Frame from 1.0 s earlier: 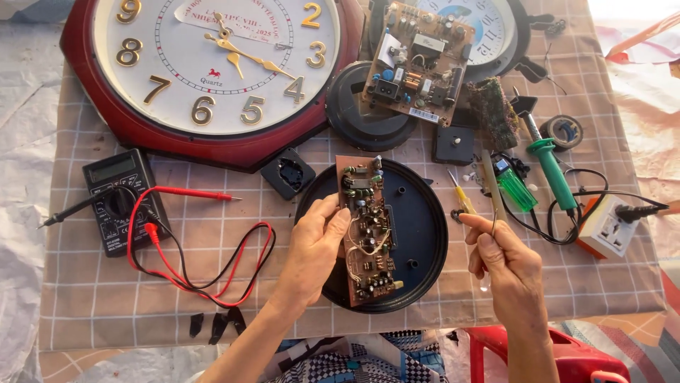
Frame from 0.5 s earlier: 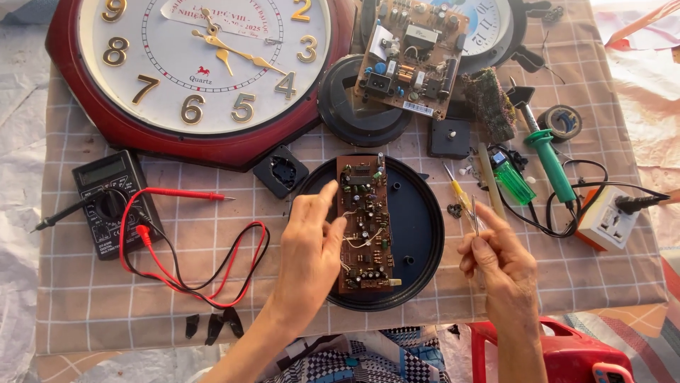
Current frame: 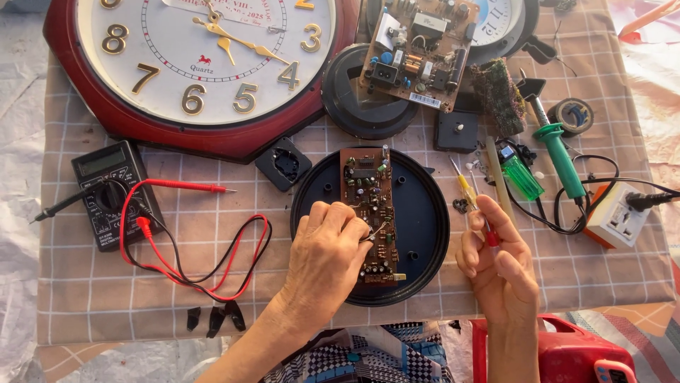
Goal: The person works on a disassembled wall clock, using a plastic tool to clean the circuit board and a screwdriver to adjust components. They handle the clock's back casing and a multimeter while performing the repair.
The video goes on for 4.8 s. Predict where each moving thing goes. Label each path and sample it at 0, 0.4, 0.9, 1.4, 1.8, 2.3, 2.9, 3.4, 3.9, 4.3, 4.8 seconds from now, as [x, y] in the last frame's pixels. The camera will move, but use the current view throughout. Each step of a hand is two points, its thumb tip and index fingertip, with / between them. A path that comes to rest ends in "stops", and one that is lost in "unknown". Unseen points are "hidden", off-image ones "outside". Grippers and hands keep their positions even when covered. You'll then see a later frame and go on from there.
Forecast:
red-handled screwdriver: [484, 223] [479, 226] [465, 229] [468, 225] [428, 243] [431, 233] [424, 246] [438, 263] [440, 260] [434, 251] [426, 263]
left hand: [367, 242]/[362, 235] [364, 227]/[365, 219] [351, 214]/[357, 216] [363, 250]/[364, 255] [389, 282]/[391, 281] [375, 288]/[371, 299] [391, 308]/[385, 320] [380, 309]/[376, 322] [378, 307]/[376, 324] [378, 307]/[379, 317] [371, 297]/[372, 301]
right hand: [498, 254]/[479, 200] [483, 236]/[487, 217] [472, 236]/[469, 227] [465, 243]/[455, 235] [421, 278]/[409, 268] [435, 278]/[411, 267] [422, 291]/[418, 300] [407, 317]/[406, 283] [406, 307]/[410, 281] [416, 306]/[406, 282] [395, 292]/[398, 287]

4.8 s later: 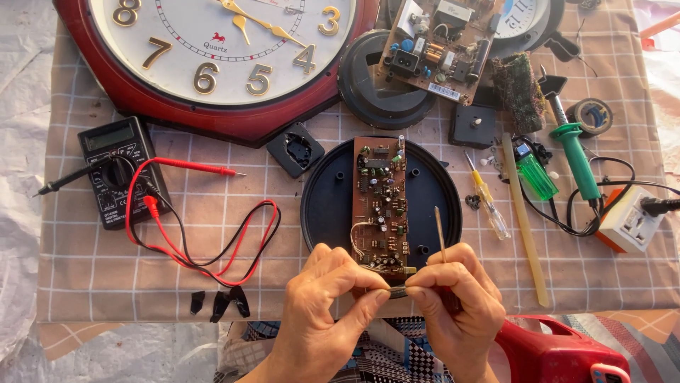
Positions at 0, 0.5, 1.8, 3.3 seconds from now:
red-handled screwdriver: [443, 255] [478, 202] [445, 202] [425, 188]
left hand: [386, 287]/[388, 291] [351, 200]/[345, 205] [358, 182]/[356, 195] [364, 177]/[361, 190]
right hand: [411, 284]/[413, 279] [447, 217]/[451, 225] [415, 213]/[419, 205] [412, 207]/[412, 180]

